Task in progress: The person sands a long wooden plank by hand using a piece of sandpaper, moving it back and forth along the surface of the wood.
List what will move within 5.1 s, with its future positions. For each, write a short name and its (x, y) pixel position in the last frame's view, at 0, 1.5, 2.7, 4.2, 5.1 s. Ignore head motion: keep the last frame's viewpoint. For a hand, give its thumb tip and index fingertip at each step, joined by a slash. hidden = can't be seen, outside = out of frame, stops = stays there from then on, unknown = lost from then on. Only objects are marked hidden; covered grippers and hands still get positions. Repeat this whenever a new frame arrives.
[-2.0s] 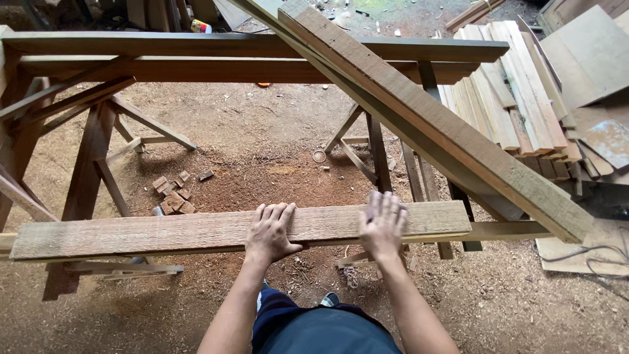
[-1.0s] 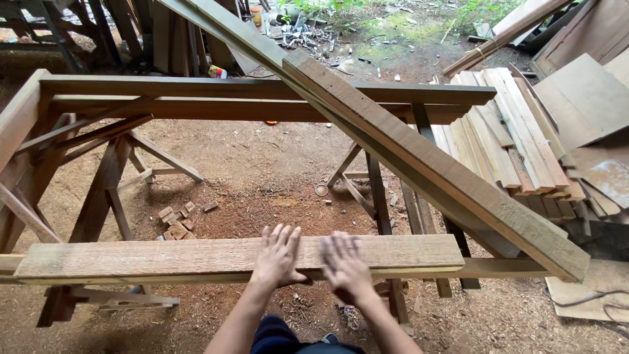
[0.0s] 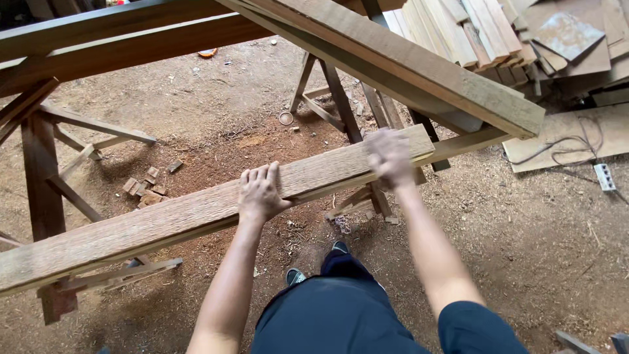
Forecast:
folded purple-brown sandpaper: (386, 148) (420, 145) (367, 167) (333, 190) (350, 192)
left hand: (300, 207)/(274, 161) (331, 206)/(310, 159) (335, 205)/(309, 162) (338, 208)/(333, 174) (340, 205)/(337, 182)
right hand: (375, 152)/(368, 147) (402, 149)/(414, 126) (360, 178)/(356, 156) (358, 162)/(354, 163) (370, 166)/(370, 159)

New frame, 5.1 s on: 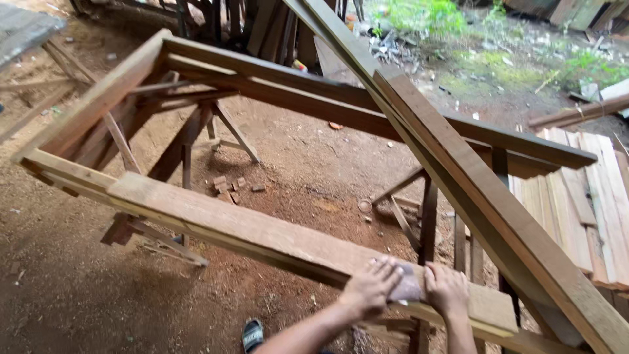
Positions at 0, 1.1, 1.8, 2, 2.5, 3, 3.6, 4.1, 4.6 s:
folded purple-brown sandpaper: (403, 280) (211, 201) (197, 194) (211, 199) (155, 186) (229, 215) (254, 236) (173, 191) (208, 197)
left hand: (388, 286)/(395, 265) (197, 212)/(207, 190) (195, 191)/(197, 184) (204, 201)/(210, 191) (160, 193)/(153, 177) (212, 221)/(223, 201) (242, 241)/(249, 220) (171, 196)/(166, 179) (193, 200)/(197, 197)
right hand: (427, 270)/(429, 264) (294, 220)/(307, 229) (298, 222)/(311, 226) (301, 224)/(313, 229) (308, 228)/(319, 231) (312, 228)/(324, 231) (311, 229)/(322, 232) stops

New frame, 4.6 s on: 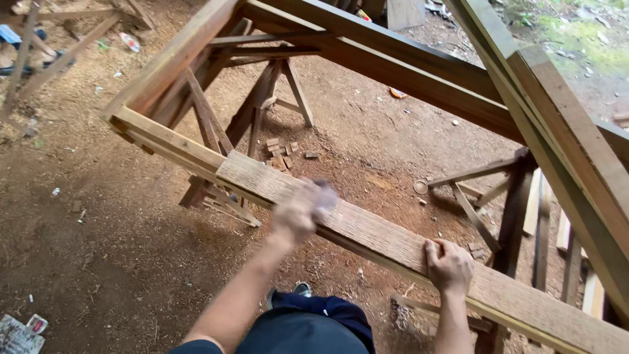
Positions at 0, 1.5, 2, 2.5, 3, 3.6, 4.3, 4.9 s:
folded purple-brown sandpaper: (320, 200) (287, 187) (370, 239) (271, 190) (280, 194) (282, 184) (302, 197) (295, 194)
left hand: (307, 202)/(305, 197) (283, 197)/(282, 178) (345, 241)/(363, 219) (274, 202)/(263, 179) (272, 205)/(270, 180) (281, 198)/(279, 176) (284, 207)/(290, 181) (288, 209)/(286, 181)
right hand: (430, 242)/(435, 244) (421, 245)/(439, 228) (421, 247)/(438, 238) (368, 229)/(394, 203) (340, 249)/(355, 208) (343, 247)/(367, 205) (345, 247)/(373, 206) (352, 253)/(379, 213)

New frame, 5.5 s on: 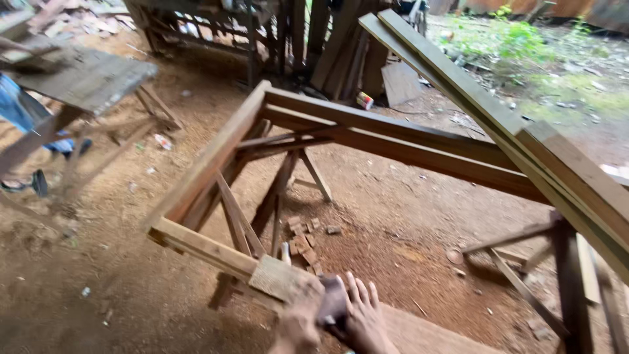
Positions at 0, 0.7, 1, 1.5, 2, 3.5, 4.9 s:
folded purple-brown sandpaper: (329, 298) (312, 275) (299, 273) (307, 278) (304, 280) (296, 283) (313, 281)
left hand: (309, 313)/(311, 282) (292, 284)/(300, 256) (280, 284)/(287, 254) (289, 293)/(301, 265) (282, 296)/(293, 267) (275, 293)/(286, 267) (277, 308)/(284, 264)
right hand: (326, 323)/(343, 276) (299, 303)/(319, 268) (296, 306)/(320, 262) (292, 304)/(318, 261) (286, 311)/(323, 264) (289, 303)/(317, 257) (261, 289)/(282, 251)

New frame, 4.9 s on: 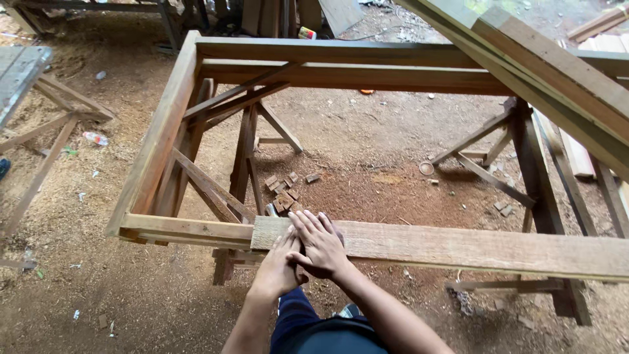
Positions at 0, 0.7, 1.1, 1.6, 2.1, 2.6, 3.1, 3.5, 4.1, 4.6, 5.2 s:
folded purple-brown sandpaper: (332, 234) (415, 229) (352, 234) (358, 232) (401, 232) (491, 242) (443, 228) (413, 228) (417, 227) (477, 228) (449, 229)
left hand: (304, 270)/(298, 227) (316, 232)/(297, 215) (305, 224)/(299, 214) (312, 224)/(305, 213) (321, 232)/(305, 209) (312, 228)/(298, 210) (367, 222)/(354, 209) (379, 207)/(371, 204) (379, 202)/(373, 201) (387, 210)/(371, 202) (381, 211)/(372, 209)
right hand: (286, 257)/(294, 214) (390, 224)/(413, 204) (330, 244)/(339, 215) (318, 243)/(333, 209) (371, 232)/(395, 211) (456, 224)/(490, 212) (423, 219)/(434, 207) (370, 246)/(385, 206) (375, 249)/(387, 207) (435, 228)/(460, 202) (411, 233)/(429, 213)

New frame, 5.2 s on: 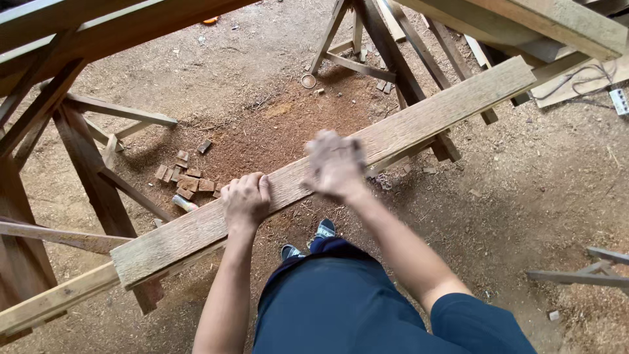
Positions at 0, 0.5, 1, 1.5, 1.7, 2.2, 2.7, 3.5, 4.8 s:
folded purple-brown sandpaper: (336, 157) (396, 134) (449, 109) (399, 126) (466, 94) (405, 118) (394, 126) stops
left hand: (265, 177)/(261, 176) (268, 173)/(260, 171) (314, 161)/(294, 158) (339, 149)/(324, 145) (342, 148)/(326, 145) (341, 146)/(322, 144) (344, 147)/(325, 146) (344, 144)/(324, 145) (380, 119)/(374, 121)
right hand: (302, 182)/(315, 150) (348, 146)/(367, 114) (409, 116)/(421, 101) (376, 155)/(374, 119) (426, 108)/(436, 84) (413, 117)/(405, 101) (404, 121)/(398, 108) (378, 148)/(384, 115) (382, 158)/(391, 119)

